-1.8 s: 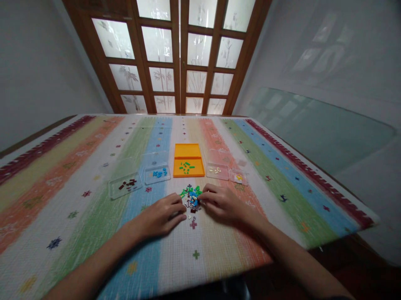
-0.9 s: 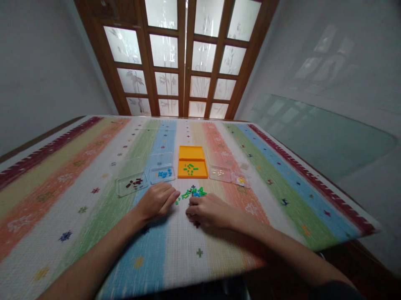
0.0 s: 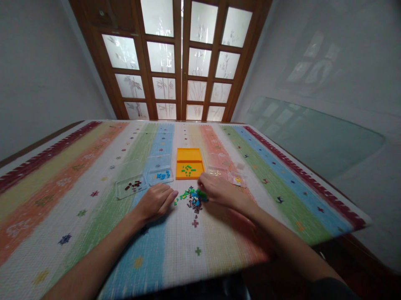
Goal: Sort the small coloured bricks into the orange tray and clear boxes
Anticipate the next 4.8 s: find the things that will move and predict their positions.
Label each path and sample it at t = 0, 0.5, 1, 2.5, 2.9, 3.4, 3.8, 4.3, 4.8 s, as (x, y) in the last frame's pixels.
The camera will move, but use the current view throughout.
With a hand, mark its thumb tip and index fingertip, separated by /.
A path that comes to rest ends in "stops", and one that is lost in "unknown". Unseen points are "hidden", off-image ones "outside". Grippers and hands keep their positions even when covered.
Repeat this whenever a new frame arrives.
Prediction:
small cream brick: (199, 182) (218, 174) (218, 173) hidden hidden hidden hidden hidden hidden
left hand: (175, 194)/(171, 204) (176, 195)/(171, 204) (178, 196)/(172, 205) (171, 196)/(172, 200) (170, 195)/(171, 198) (171, 195)/(171, 199) (171, 195)/(171, 200) (168, 193)/(169, 196) (164, 191)/(167, 194)
right hand: (203, 190)/(201, 189) (222, 174)/(221, 174) (222, 174)/(220, 176) (187, 198)/(189, 199) (186, 196)/(185, 198) (188, 197)/(188, 200) (188, 198)/(189, 201) (178, 198)/(177, 201) (175, 198)/(175, 201)

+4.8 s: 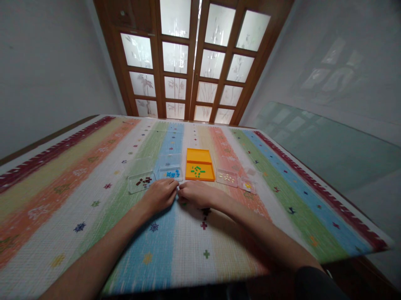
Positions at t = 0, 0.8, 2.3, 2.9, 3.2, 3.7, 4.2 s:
left hand: (174, 190)/(176, 193) (173, 187)/(175, 190) (177, 191)/(178, 194) (177, 191)/(178, 194) (177, 191)/(179, 194) (184, 195)/(188, 196) (187, 201)/(193, 197)
right hand: (183, 197)/(183, 201) (181, 198)/(179, 200) (248, 183)/(247, 185) (246, 183)/(242, 182) (251, 180)/(243, 178) (216, 192)/(211, 193) (217, 189)/(212, 189)

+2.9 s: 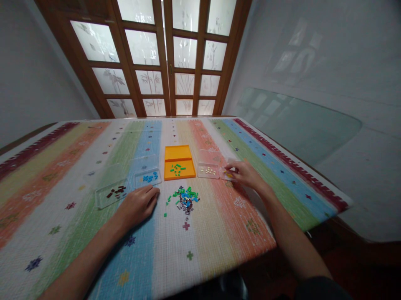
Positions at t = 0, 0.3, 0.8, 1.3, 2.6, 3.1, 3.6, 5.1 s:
small dark brown brick: hidden hidden hidden (179, 206) (180, 213) (181, 214) (182, 214) (180, 208)
left hand: (156, 195)/(159, 198) (156, 195)/(159, 198) (163, 199)/(169, 198) (167, 204)/(174, 198) (180, 217)/(184, 217) (185, 220)/(185, 213) (184, 218)/(184, 213) (177, 209)/(183, 213)
right hand: (227, 173)/(224, 173) (231, 169)/(224, 169) (198, 189)/(192, 191) (198, 185)/(194, 186) (197, 187)/(195, 189) stops

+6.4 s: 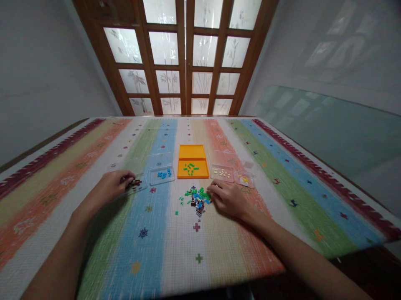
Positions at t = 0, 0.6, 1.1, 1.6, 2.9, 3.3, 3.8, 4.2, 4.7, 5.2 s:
left hand: (133, 180)/(135, 183) (131, 181)/(131, 183) (128, 171)/(131, 169) (184, 202)/(190, 199) (193, 208)/(195, 208) (192, 210)/(197, 210) (197, 209)/(200, 209) (195, 211)/(200, 209) (195, 209)/(201, 210) (196, 207)/(199, 210)

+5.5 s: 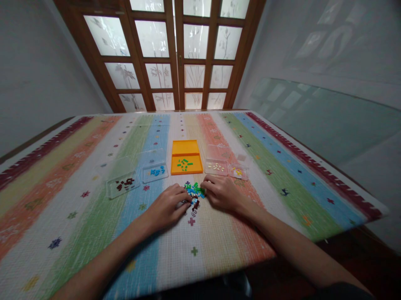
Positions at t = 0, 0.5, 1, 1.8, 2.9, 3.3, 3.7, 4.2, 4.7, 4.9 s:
small blue bricks: (190, 201) (191, 200) (193, 199) (193, 199) (154, 171) (149, 172) (148, 173) (147, 175) hidden hidden
left hand: (190, 203)/(193, 205) (190, 202)/(193, 206) (191, 202)/(195, 206) (190, 202)/(194, 208) (154, 172)/(155, 172) (147, 173)/(149, 173) (146, 173)/(148, 174) (143, 170)/(143, 170) (147, 173)/(150, 172) (148, 172)/(151, 172)

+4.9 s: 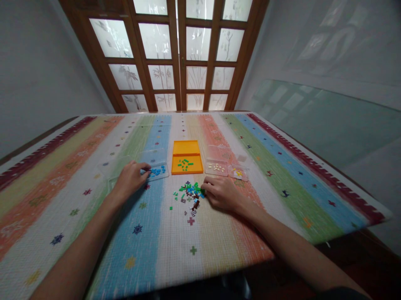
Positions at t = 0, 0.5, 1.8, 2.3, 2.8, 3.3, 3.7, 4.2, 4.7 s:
small green brick: hidden hidden hidden (207, 186) (205, 187) (207, 188) (207, 179) (192, 163) (193, 166)
left hand: (149, 172)/(152, 172) (148, 171)/(151, 174) (171, 187)/(165, 199) (173, 188)/(167, 199) (173, 188)/(167, 199) (173, 188)/(167, 199) (174, 190)/(168, 199) stops
right hand: (208, 191)/(205, 194) (208, 191)/(204, 193) (200, 185)/(196, 188) (212, 186)/(207, 188) (206, 192)/(201, 190) (210, 189)/(208, 193) (208, 180)/(206, 182) (193, 161)/(192, 163) (194, 166)/(194, 165)

